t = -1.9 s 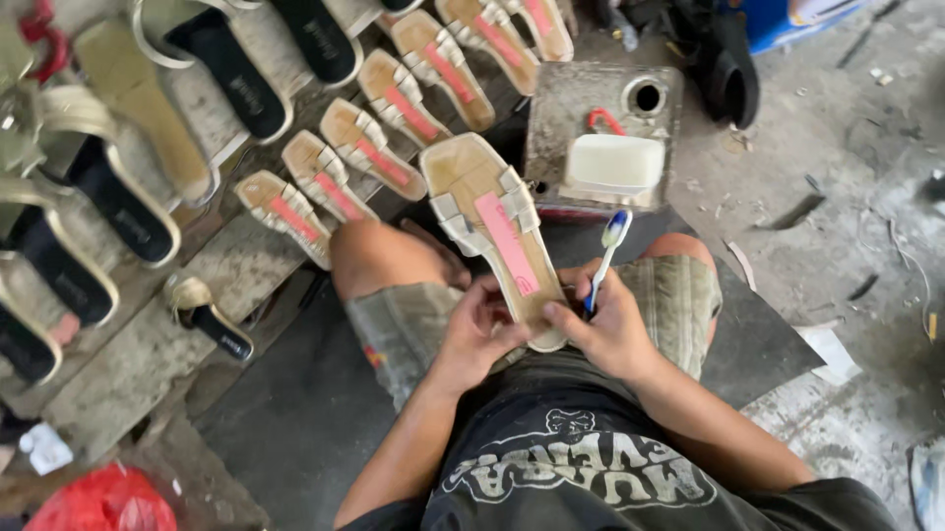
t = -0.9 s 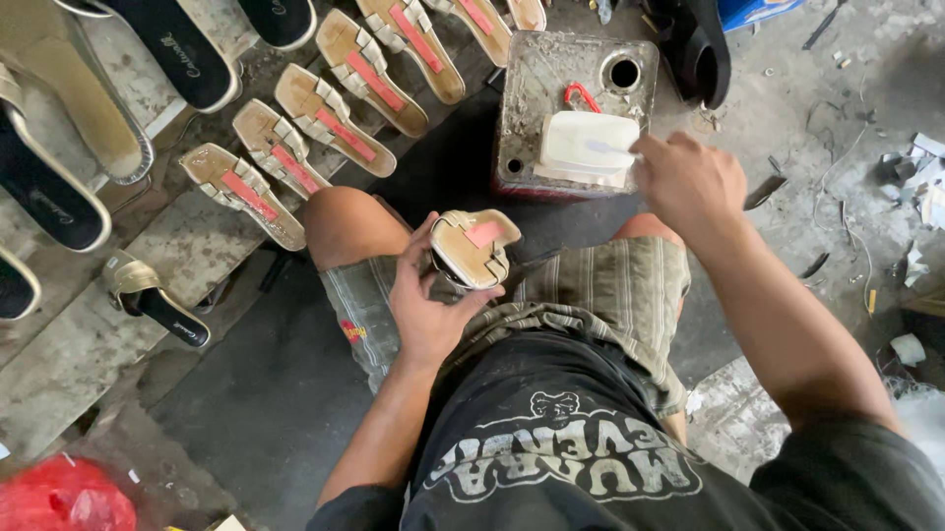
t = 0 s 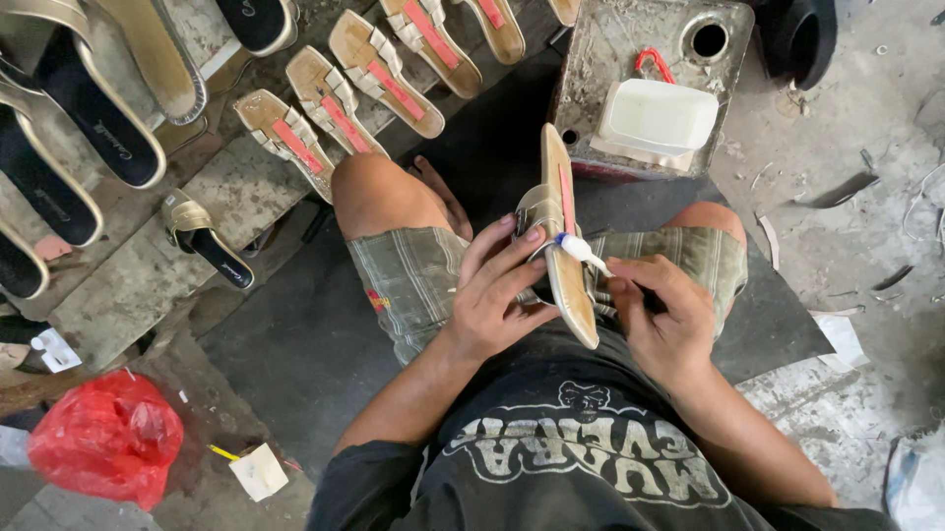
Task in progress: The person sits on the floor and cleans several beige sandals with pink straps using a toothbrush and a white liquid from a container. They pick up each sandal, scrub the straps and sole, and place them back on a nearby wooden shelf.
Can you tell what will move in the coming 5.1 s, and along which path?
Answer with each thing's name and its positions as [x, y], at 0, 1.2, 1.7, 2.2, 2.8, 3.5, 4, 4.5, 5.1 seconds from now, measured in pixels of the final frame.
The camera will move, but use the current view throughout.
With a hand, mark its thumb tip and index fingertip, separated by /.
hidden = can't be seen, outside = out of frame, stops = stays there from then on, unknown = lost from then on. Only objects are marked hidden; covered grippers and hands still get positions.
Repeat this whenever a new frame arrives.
blue and white toothbrush: [602, 265] [612, 290] [615, 289] [620, 285] [635, 303] [709, 93] [628, 246] [615, 274] [615, 261]
beige sandal with pink strip: [564, 236] [591, 271] [587, 279] [609, 315] [610, 333] [548, 274] [561, 294] [575, 313] [581, 316]
left hand: [570, 298]/[538, 257] [579, 330]/[554, 241] [579, 342]/[563, 227] [573, 351]/[574, 236] [565, 349]/[581, 239] [499, 226]/[545, 217] [523, 267]/[527, 199] [545, 300]/[543, 218] [544, 292]/[541, 213]
right hand: [622, 276]/[615, 264] [636, 293]/[633, 286] [637, 289]/[638, 284] [647, 280]/[646, 277] [664, 290]/[659, 286] [674, 110]/[673, 104] [637, 257]/[632, 240] [627, 276]/[625, 265] [629, 266]/[632, 256]

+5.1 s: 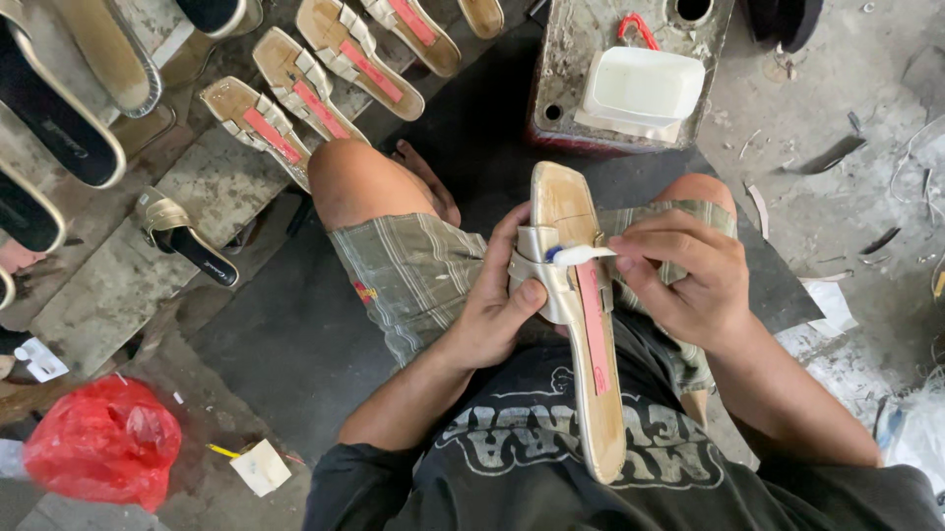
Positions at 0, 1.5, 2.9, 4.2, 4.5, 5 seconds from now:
blue and white toothbrush: [608, 252] [602, 306] [652, 238] [613, 273] [621, 311] [654, 352]
beige sandal with pink strip: [576, 310] [546, 306] [555, 283] [553, 280] [542, 277] [533, 231]
left hand: [537, 287]/[531, 206] [494, 272]/[509, 200] [518, 253]/[501, 186] [527, 265]/[492, 187] [510, 258]/[473, 183] [486, 207]/[467, 167]
right hand: [623, 257]/[625, 246] [613, 304]/[611, 296] [664, 242]/[657, 228] [633, 275]/[629, 265] [635, 302]/[634, 294] [615, 343]/[647, 305]

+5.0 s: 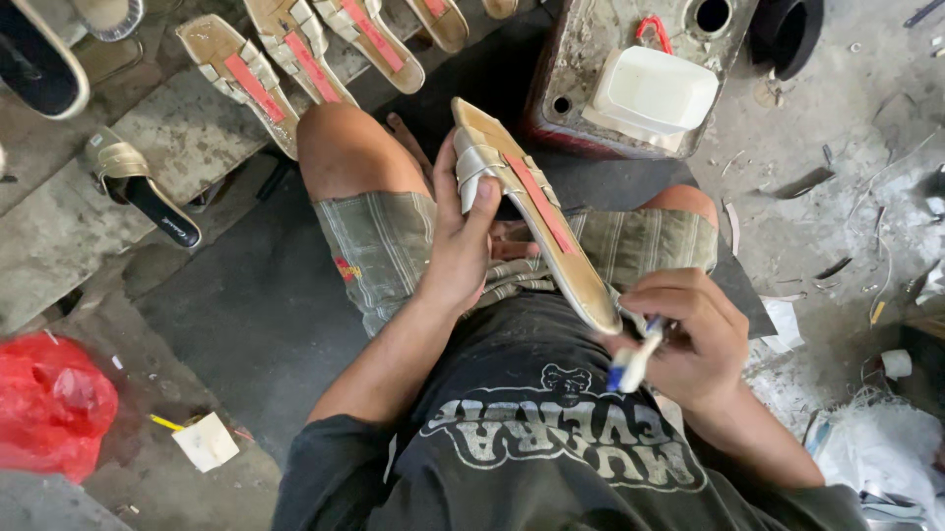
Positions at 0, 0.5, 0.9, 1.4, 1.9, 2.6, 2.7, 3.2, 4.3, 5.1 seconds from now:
blue and white toothbrush: [647, 347] [754, 211] [702, 69] [739, 174] [587, 264] [596, 300] [598, 303] [618, 252] [646, 238] [637, 278]
beige sandal with pink strip: [532, 212] [612, 181] [504, 172] [506, 207] [537, 227] [531, 206] [534, 209] [583, 248] [601, 268] [584, 263]
left hand: [487, 182]/[465, 137] [583, 218]/[554, 140] [545, 236]/[494, 169] [533, 221]/[501, 194] [552, 244]/[519, 229] [542, 220]/[519, 202] [546, 220]/[522, 197] [583, 309]/[584, 222] [595, 375]/[578, 221] [578, 368]/[561, 202]
right hand: [607, 334]/[645, 299] [698, 209]/[712, 197] [705, 89]/[693, 71] [739, 179]/[734, 165] [595, 280]/[588, 264] [603, 314]/[605, 297] [604, 317]/[606, 301] [623, 270]/[629, 253] [648, 245]/[656, 236] [644, 280]/[649, 269]

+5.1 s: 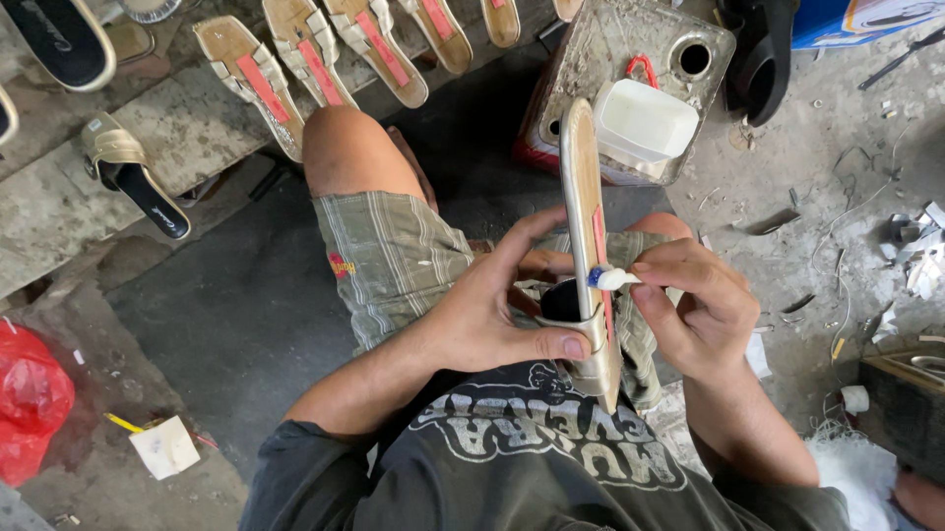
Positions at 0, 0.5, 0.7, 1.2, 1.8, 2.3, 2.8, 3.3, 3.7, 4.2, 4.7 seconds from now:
blue and white toothbrush: [632, 279] [631, 294] [637, 308] [626, 312] [621, 310] [619, 216] [616, 138] [555, 163] [505, 171] [576, 172] [563, 161]
beige sandal with pink strip: [588, 258] [587, 260] [589, 261] [595, 260] [587, 253] [604, 281] [516, 289] [462, 207] [416, 196] [197, 126] [190, 104]
left hand: [581, 351]/[567, 205] [575, 343]/[567, 203] [565, 330]/[564, 207] [555, 312]/[569, 210] [543, 289]/[554, 201] [545, 309]/[571, 222] [515, 279]/[497, 206] [493, 351]/[460, 283] [442, 263]/[344, 181] [269, 131]/[176, 136] [266, 91]/[179, 103]
right hand: [638, 282]/[644, 270] [635, 295]/[644, 287] [641, 299]/[649, 289] [638, 311]/[637, 301] [634, 314]/[634, 304] [644, 231]/[645, 225] [605, 236]/[563, 202] [541, 198]/[522, 156] [497, 180]/[479, 162] [571, 170]/[557, 184] [558, 155]/[546, 169]

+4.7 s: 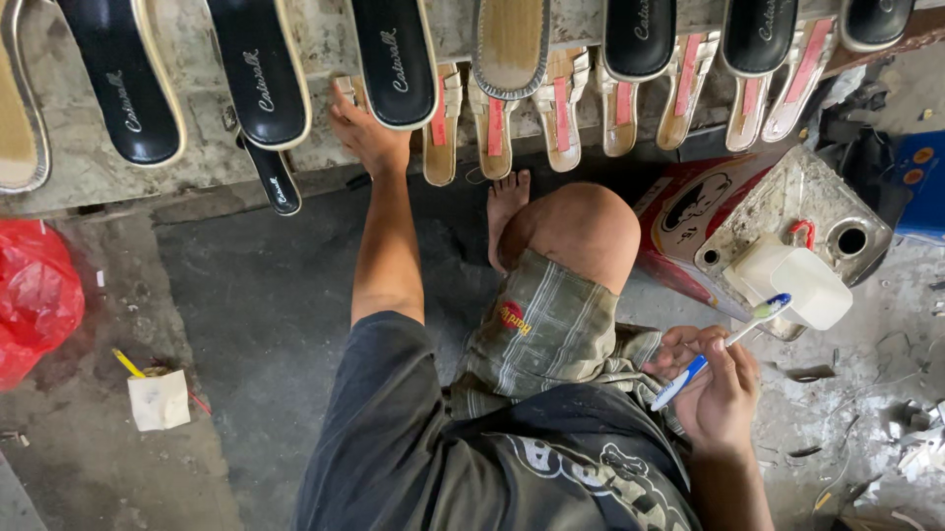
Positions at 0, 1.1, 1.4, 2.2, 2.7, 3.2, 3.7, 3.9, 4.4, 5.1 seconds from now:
blue and white toothbrush: [721, 348] [666, 371] [736, 432] [818, 349] [721, 439] [738, 471] [748, 477] [744, 499] [746, 500] [768, 496]
beige sandal with pink strip: [351, 97] [392, 120] stops
beige sandal with pink strip: [270, 170] [573, 292] [653, 393] [645, 356] [715, 391] [728, 410] [739, 440] [735, 443] [749, 466] [749, 521]
left hand: [414, 97]/[324, 74] [571, 418]/[568, 360] [592, 330]/[644, 296] [667, 433]/[653, 348] [683, 450]/[716, 429] [693, 468]/[724, 456] [702, 496]/[753, 464] [700, 499]/[749, 450] outside/[756, 431] outside/[740, 425]
right hand: [718, 340]/[698, 343] [611, 392]/[632, 385] [675, 462]/[699, 451] [822, 371]/[820, 354] [725, 459]/[728, 444] [741, 479]/[752, 474] [754, 490]/[764, 488] [751, 503]/[763, 503] [753, 504]/[769, 506] [780, 500]/[798, 503]

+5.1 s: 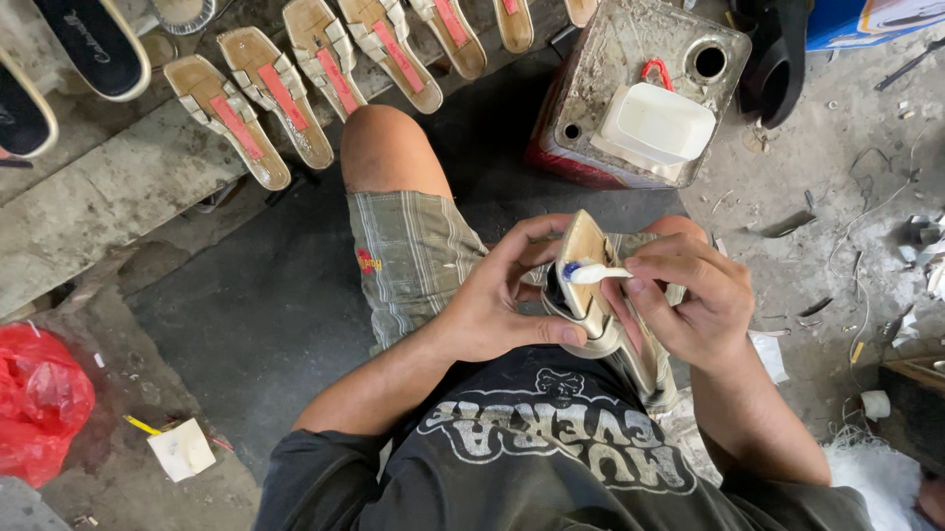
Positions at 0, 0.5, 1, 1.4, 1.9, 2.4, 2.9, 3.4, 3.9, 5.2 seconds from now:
blue and white toothbrush: [617, 273] [624, 290] [692, 129] [718, 134] [599, 242] [614, 248] [614, 256] [616, 258] [606, 254] [683, 150]
beige sandal with pink strip: [602, 302] [607, 330] [548, 284] [529, 272] [568, 290] [571, 303] [573, 303] [575, 297] [556, 292] [532, 264]
left hand: [575, 339]/[570, 221] [565, 335]/[580, 227] [503, 222]/[539, 219] [490, 211]/[531, 203] [542, 260]/[546, 193] [551, 284]/[550, 209] [540, 266]/[540, 198] [549, 267]/[544, 195] [517, 239]/[528, 180] [506, 227]/[495, 179]
right hand: [635, 273]/[639, 264] [642, 283]/[648, 273] [699, 144]/[700, 127] [690, 144]/[687, 138] [610, 246]/[612, 240] [630, 251]/[627, 240] [620, 256]/[630, 249] [633, 262]/[631, 249] [615, 257]/[620, 244] [704, 155]/[704, 151]

